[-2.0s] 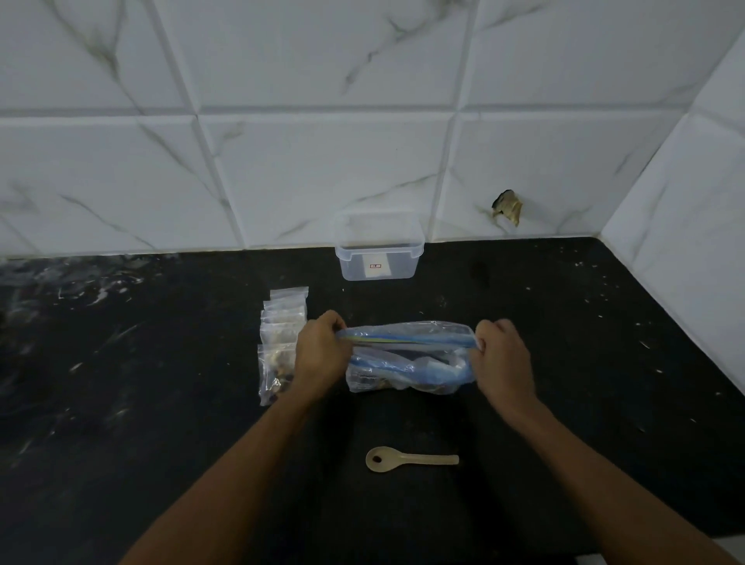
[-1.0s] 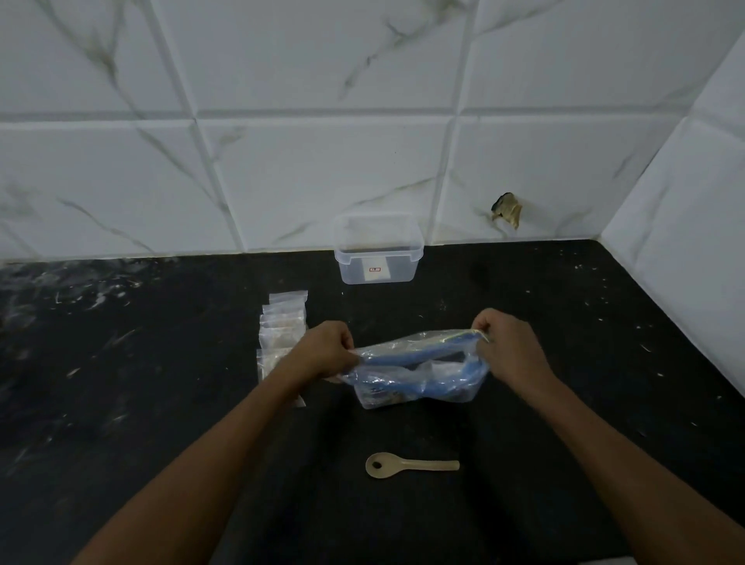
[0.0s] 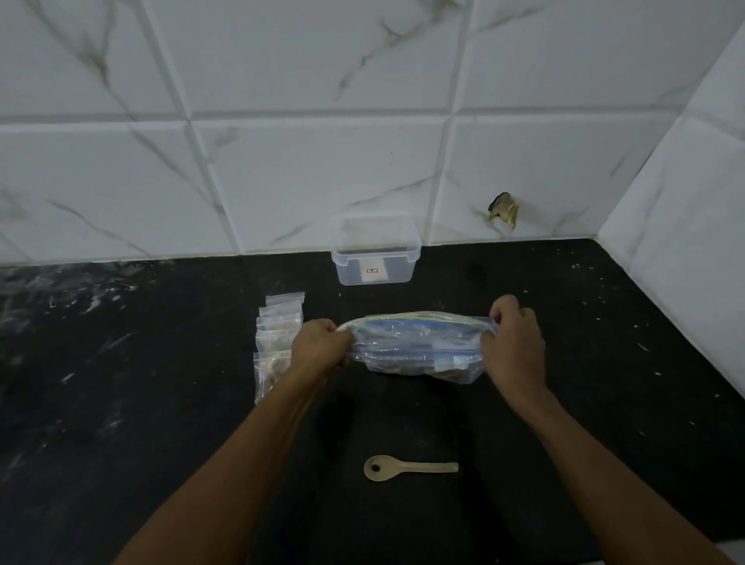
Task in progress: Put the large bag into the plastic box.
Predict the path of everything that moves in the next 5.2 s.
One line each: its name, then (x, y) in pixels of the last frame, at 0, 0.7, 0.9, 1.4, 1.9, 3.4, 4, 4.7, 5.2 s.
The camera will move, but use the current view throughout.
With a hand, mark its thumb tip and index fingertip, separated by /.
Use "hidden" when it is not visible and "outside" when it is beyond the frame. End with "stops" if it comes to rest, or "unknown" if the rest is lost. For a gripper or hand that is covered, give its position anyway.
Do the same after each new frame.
left hand: (349, 335)/(345, 340) (350, 331)/(343, 331) (341, 332)/(336, 331) (356, 316)/(347, 316) (360, 315)/(351, 317) (358, 304)/(344, 308) (348, 296)/(341, 300) (356, 304)/(347, 304) (356, 298)/(348, 286)
right hand: (491, 331)/(490, 321) (483, 338)/(482, 325) (495, 328)/(486, 333) (475, 327)/(472, 326) (470, 332)/(465, 333) (483, 291)/(495, 296) (488, 345)/(474, 330) (496, 305)/(489, 303) (506, 316)/(505, 304)

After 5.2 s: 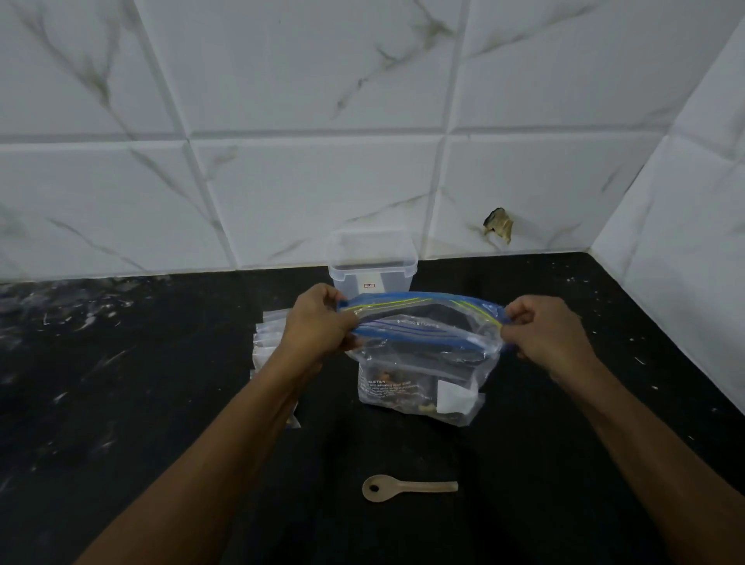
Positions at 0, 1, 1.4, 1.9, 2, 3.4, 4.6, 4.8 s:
large zip bag with blue seal: (424, 359) (425, 346) (430, 344) (437, 343) (433, 340) (441, 345) (452, 360) (447, 353)
left hand: (353, 315)/(345, 303) (361, 300)/(364, 308) (380, 347)/(372, 311) (375, 376)/(374, 380) (374, 377)/(373, 380) (409, 276)/(408, 255) (545, 296)/(529, 293) (545, 275)/(530, 274)
right hand: (503, 332)/(502, 320) (432, 315)/(434, 283) (411, 297)/(409, 290) (415, 268)/(415, 281) (417, 267)/(419, 279) (502, 313)/(499, 299) (456, 410)/(459, 398) (460, 406)/(459, 400)

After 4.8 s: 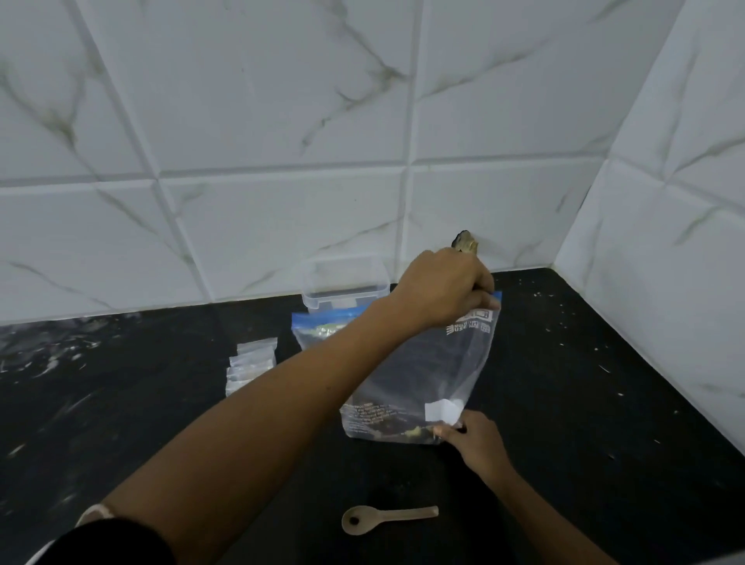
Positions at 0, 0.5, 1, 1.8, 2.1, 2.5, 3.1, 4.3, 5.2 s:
large zip bag with blue seal: (419, 375) (400, 368) (396, 374) (388, 371) (393, 373) (377, 368) (383, 375) (392, 416) (477, 384)
left hand: (500, 295)/(488, 295) (363, 331)/(352, 318) (321, 360)/(321, 332) (331, 357)/(336, 359) (324, 360)/(330, 359) (323, 314)/(331, 316) (302, 327)/(300, 313) (323, 402)/(322, 396) (402, 361)/(406, 357)
right hand: (437, 427)/(435, 421) (478, 337)/(514, 288) (397, 316)/(399, 311) (318, 296)/(325, 296) (410, 329)/(409, 312) (454, 323)/(454, 310) (464, 313)/(456, 307) (451, 398)/(453, 397) (546, 380)/(542, 366)

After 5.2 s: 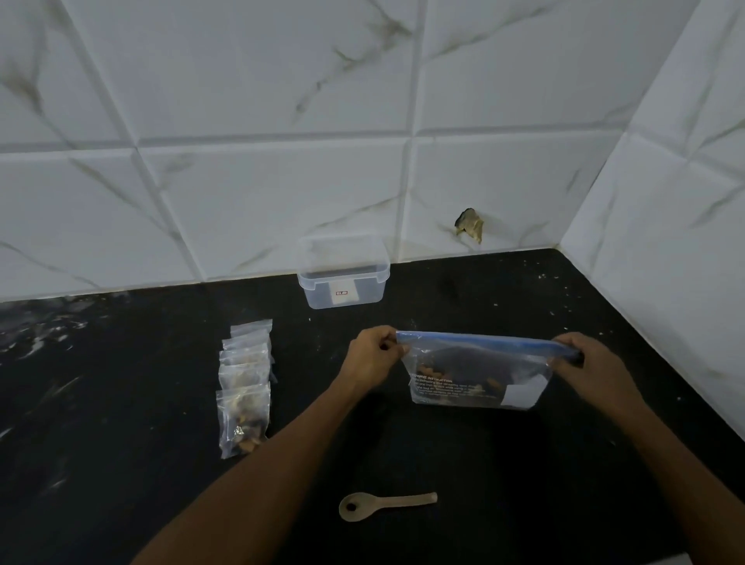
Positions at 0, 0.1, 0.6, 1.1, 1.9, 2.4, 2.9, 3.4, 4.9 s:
large zip bag with blue seal: (480, 370) (479, 370) (459, 369) (459, 369) (459, 369) (459, 369) (480, 373) (474, 376) (331, 311)
clear plastic box: (343, 274) (343, 274) (343, 274) (340, 263) (337, 322) (338, 330) stops
left hand: (403, 346)/(407, 342) (402, 351)/(408, 342) (292, 285)/(302, 281) (301, 269)/(311, 269) (282, 333)/(297, 325) (302, 348)/(296, 322) (418, 358)/(412, 319) (414, 347)/(414, 352) (269, 310)/(261, 296)
right hand: (552, 368)/(547, 353) (546, 359)/(546, 330) (414, 232)/(409, 250) (381, 236)/(379, 253) (383, 295)/(374, 313) (412, 296)/(416, 293) (536, 382)/(533, 333) (538, 376)/(534, 365) (377, 298)/(380, 281)

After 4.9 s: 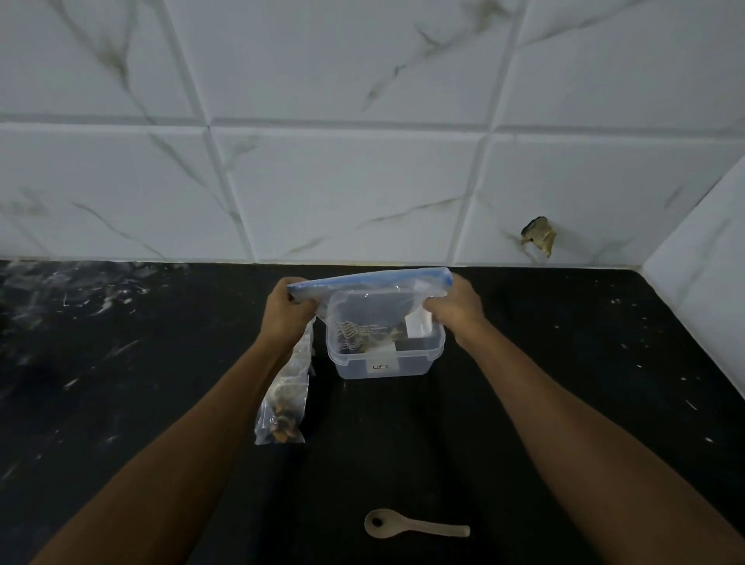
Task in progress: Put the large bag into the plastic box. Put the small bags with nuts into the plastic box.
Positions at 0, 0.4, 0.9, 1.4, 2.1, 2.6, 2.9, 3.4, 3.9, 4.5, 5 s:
small bag of nuts: (283, 414) (283, 414) (283, 414) (283, 414) (283, 414) (283, 414) (283, 414) (283, 414) (278, 422) (395, 296) (410, 334)
left hand: (317, 303)/(311, 287) (343, 281)/(329, 284) (348, 277)/(350, 271) (354, 333)/(360, 294) (353, 321)/(361, 294) (352, 321)/(362, 295) (351, 316)/(339, 270) (253, 397)/(254, 399) (272, 440)/(281, 428) (375, 312)/(397, 309) (414, 325)/(415, 328)
right hand: (429, 305)/(434, 287) (427, 281)/(439, 259) (430, 286)/(414, 261) (410, 336)/(407, 289) (409, 323)/(409, 288) (414, 318)/(411, 286) (402, 322)/(411, 273) (308, 381)/(306, 386) (282, 423)/(281, 422) (398, 294)/(394, 294) (407, 322)/(412, 323)

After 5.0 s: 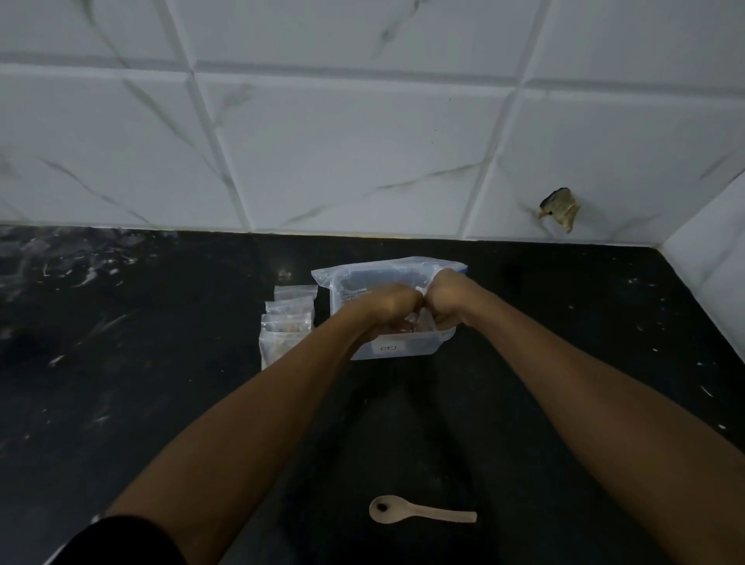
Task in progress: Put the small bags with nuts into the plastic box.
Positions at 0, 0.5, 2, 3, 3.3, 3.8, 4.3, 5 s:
small bag of nuts: (279, 347) (279, 347) (331, 307) (413, 316) stops
small bag of nuts: (286, 323) (286, 323) (286, 323) (286, 323) (286, 323) (286, 323) (285, 354) (379, 267)
left hand: (424, 305)/(424, 308) (422, 307)/(433, 315) (313, 318)/(340, 312) (405, 304)/(410, 315) (394, 295)/(396, 310) (250, 354)/(268, 362) (271, 369)/(287, 370) (361, 275)/(374, 292)
right hand: (416, 302)/(421, 302) (424, 298)/(441, 288) (324, 291)/(322, 301) (410, 301)/(412, 305) (420, 262)/(426, 269) (293, 337)/(292, 356) (299, 334)/(292, 352) (382, 265)/(377, 267)

